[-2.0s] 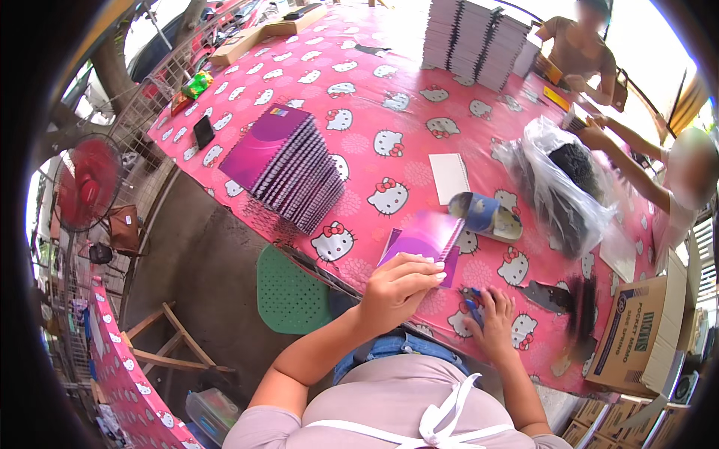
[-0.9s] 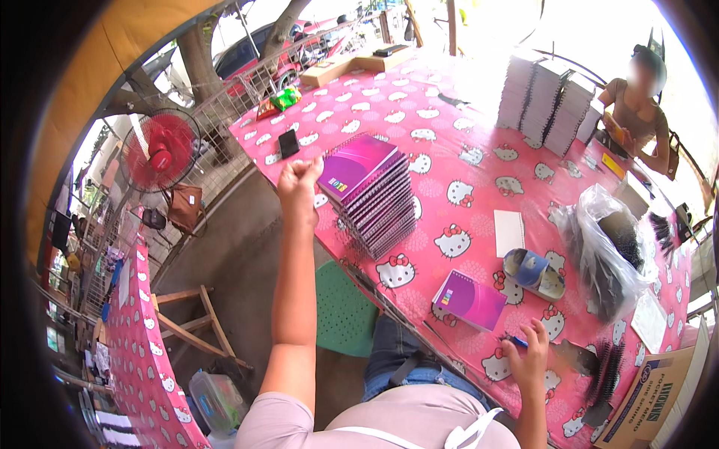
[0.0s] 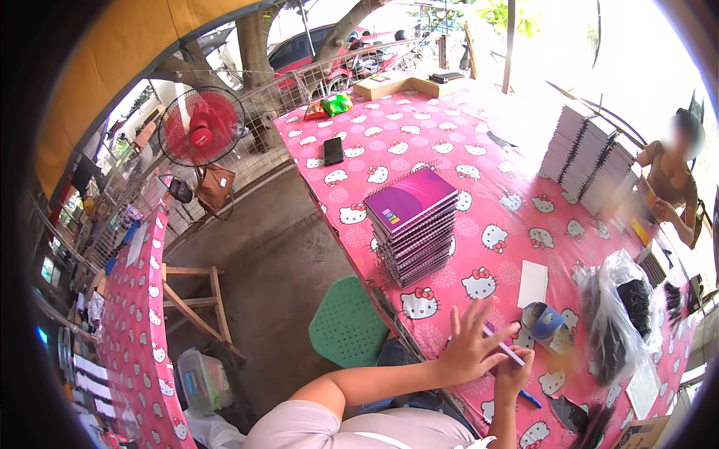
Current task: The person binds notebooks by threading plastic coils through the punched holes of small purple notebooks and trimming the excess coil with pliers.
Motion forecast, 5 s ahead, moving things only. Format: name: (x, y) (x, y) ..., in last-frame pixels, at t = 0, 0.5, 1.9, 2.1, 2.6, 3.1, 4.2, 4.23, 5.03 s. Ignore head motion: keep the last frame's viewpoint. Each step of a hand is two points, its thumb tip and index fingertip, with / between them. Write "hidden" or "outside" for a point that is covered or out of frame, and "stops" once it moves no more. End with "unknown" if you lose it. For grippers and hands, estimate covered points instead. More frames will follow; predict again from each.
blue slipper: (547, 328) (547, 328) (547, 328) (547, 328) (547, 328) (547, 328) hidden hidden (528, 331)
small purple notebook: (503, 346) (498, 337) (490, 338) (489, 339) (492, 339) (493, 340) (456, 336) (458, 333) (490, 344)
left hand: (499, 344)/(512, 327) (509, 354)/(509, 348) (513, 358)/(510, 349) (511, 359)/(507, 351) (513, 358)/(509, 349) (512, 356)/(511, 345) (511, 351)/(514, 336) (512, 348)/(515, 334) (499, 351)/(504, 323)
right hand: (500, 351)/(512, 353) (578, 414)/(586, 417) (528, 357)/(532, 357) (519, 362)/(522, 358) (527, 355)/(527, 356) (521, 363)/(528, 357) (544, 337)/(571, 310) (542, 338)/(568, 311) (533, 344)/(538, 330)

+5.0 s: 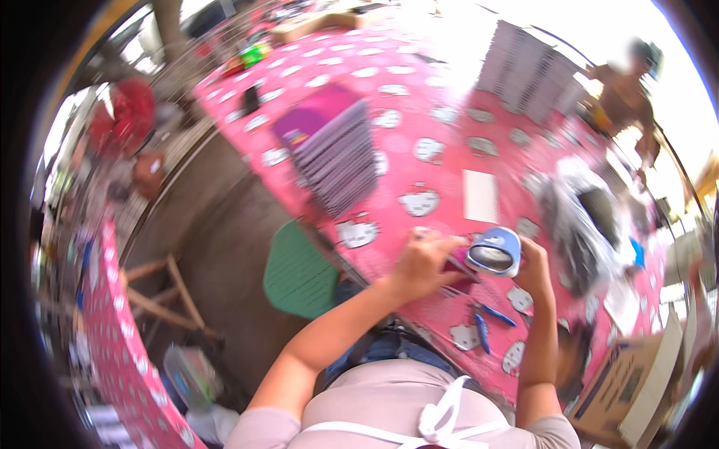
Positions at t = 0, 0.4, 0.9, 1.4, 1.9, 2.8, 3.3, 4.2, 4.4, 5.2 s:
blue-handled pliers: (484, 320) (484, 320) (484, 320) (487, 327) (467, 306) hidden hidden hidden hidden (499, 335)
blue slipper: (495, 253) (486, 242) (496, 229) (520, 263) stops
small purple notebook: (453, 267) (460, 267) (454, 269) (467, 250) (461, 257) (418, 233) (337, 116) (336, 110) stops
small purple notebook: hidden hidden hidden (477, 279) (477, 279) (477, 279) (477, 279) (470, 268) (462, 268) (471, 255)
black plastic coil: hidden (460, 259) (457, 260) (479, 255) (468, 266) hidden hidden hidden hidden hidden
left hand: (467, 276)/(467, 244) (441, 254)/(442, 233) (425, 251)/(433, 234) (456, 283)/(460, 270) (443, 286)/(449, 276) (390, 217)/(387, 187) (283, 107)/(310, 108) (446, 254)/(438, 214) (456, 258)/(463, 228) (472, 270)/(472, 262)
right hand: (504, 267)/(507, 252) (493, 262)/(494, 243) (513, 247)/(516, 230) (476, 338)/(500, 315) (455, 320)/(474, 297) (447, 238)/(437, 203) (372, 93)/(379, 84) (476, 268)/(489, 262) (465, 267)/(480, 258) (575, 347)/(582, 350)

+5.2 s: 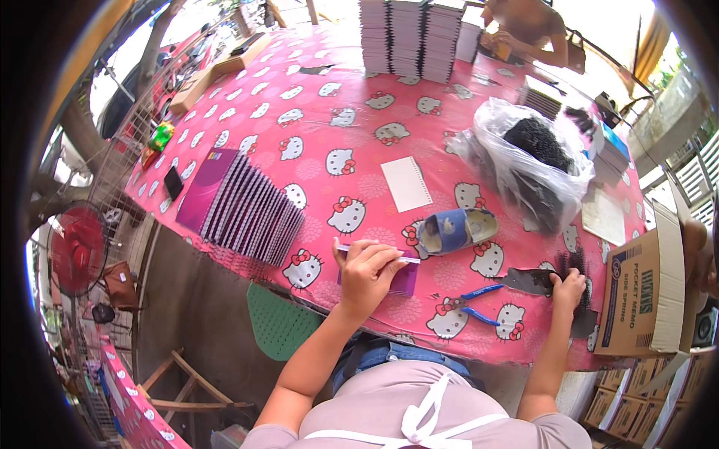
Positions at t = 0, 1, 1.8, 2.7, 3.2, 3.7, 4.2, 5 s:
blue-handled pliers: (470, 303) (470, 303) (470, 303) (470, 303) (470, 303) (470, 303) (459, 304) (387, 320)
blue slipper: (457, 230) (457, 230) (457, 230) (499, 228) (414, 234) (427, 202) (446, 216) (446, 216)
small purple notebook: (380, 257) (375, 260) (376, 261) (379, 264) (380, 268) (375, 272) (382, 263) (373, 265)
black plastic coil: hidden (438, 255) (418, 265) (448, 275) (425, 267) (397, 253) (399, 266) (386, 261)
left hand: (403, 262)/(398, 256) (399, 268)/(394, 260) (397, 269)/(395, 259) (399, 273)/(393, 247) (372, 259)/(365, 238) (354, 257)/(352, 244) (395, 287)/(389, 278) (362, 282)/(355, 283)
right hand: (562, 271)/(571, 270) (430, 262)/(432, 248) (406, 268)/(414, 256) (462, 237)/(462, 220) (432, 243)/(426, 221) (439, 222)/(443, 199) (454, 313)/(465, 290) (405, 311)/(403, 303)

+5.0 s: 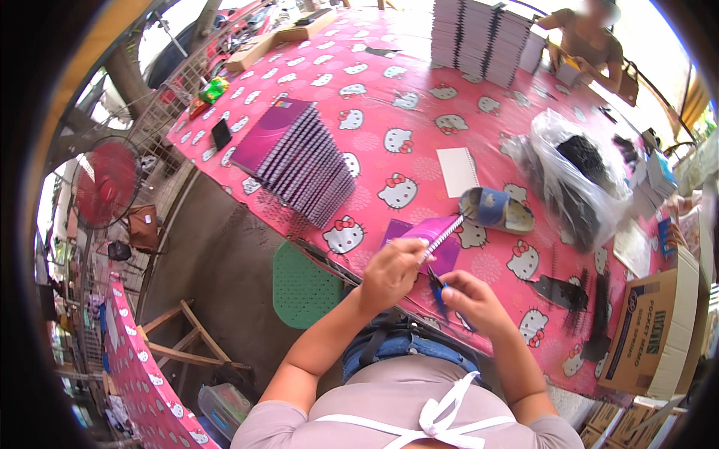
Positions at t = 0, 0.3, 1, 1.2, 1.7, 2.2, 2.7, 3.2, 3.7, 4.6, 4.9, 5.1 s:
blue-handled pliers: (438, 291) (485, 283) (495, 294) stops
blue slipper: (497, 211) (497, 211) (497, 211) (497, 211) (497, 211) (497, 211) (497, 211) (497, 211) (497, 211) (507, 244) (481, 223) (467, 215)
small purple notebook: (431, 236) (260, 126) (266, 131) stops
small purple notebook: (446, 254) (446, 254) (440, 247) (428, 242) (433, 240) (435, 240) (438, 243) (444, 249) (435, 244) stops
black plastic coil: (444, 236) (276, 134) hidden hidden hidden hidden hidden hidden hidden hidden hidden hidden
black plastic coil: hidden hidden hidden hidden (484, 259) (484, 253) (469, 253) (453, 248) (456, 249) (472, 262) (474, 255) (453, 248)
left hand: (415, 252)/(409, 251) (213, 138)/(211, 149) (429, 242)/(437, 218) (427, 248)/(437, 242) (449, 252)/(446, 244) (451, 251)/(447, 243) (444, 251)/(439, 244) (440, 245)/(437, 237) (440, 252)/(439, 242) (444, 254)/(439, 238) (447, 250)/(439, 226) (430, 239)/(423, 217)
right hand: (447, 292)/(444, 285) (473, 284)/(490, 265) (447, 253)/(457, 247) (514, 250)/(523, 243) (473, 259)/(478, 247) (474, 255)/(476, 245) (470, 258)/(467, 248) (456, 253)/(454, 242) (455, 256)/(466, 246) (498, 243)/(497, 223) (487, 238)/(488, 215) (478, 242)/(475, 217)

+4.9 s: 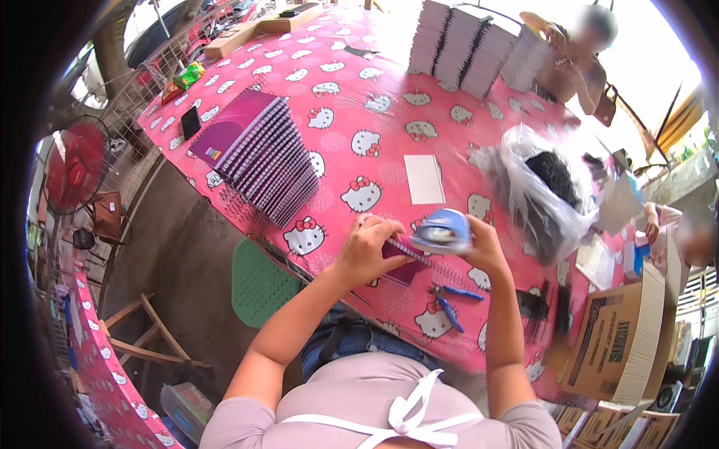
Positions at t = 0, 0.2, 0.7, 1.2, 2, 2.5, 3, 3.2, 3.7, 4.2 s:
blue-handled pliers: (451, 301) (451, 301) (451, 301) (446, 297) (411, 293) (407, 292) (404, 293) (394, 305) hidden hidden
blue slipper: (442, 232) (427, 224) (464, 207) (480, 245) stops
small purple notebook: (399, 253) (393, 255) (392, 254) (397, 240) (396, 246) (395, 250) (392, 256) (392, 250) (343, 247) (246, 121)
black plastic coil: (433, 264) (412, 256) (403, 239) (401, 225) (404, 249) (399, 246) (397, 250) (398, 245) hidden hidden
left hand: (406, 258)/(399, 234) (389, 246)/(383, 224) (364, 235)/(368, 221) (383, 233)/(380, 221) (393, 270)/(384, 264) (386, 264)/(376, 260) (383, 268)/(374, 271) (380, 268)/(376, 268) (362, 265)/(358, 251) (211, 125)/(227, 116)
right hand: (446, 248)/(449, 225) (437, 251)/(435, 226) (474, 229)/(480, 208) (451, 303)/(468, 283) (407, 304)/(423, 279) (401, 305)/(419, 279) (395, 303)/(405, 286) (407, 298)/(399, 298) (365, 270)/(360, 236) (295, 97)/(306, 82)

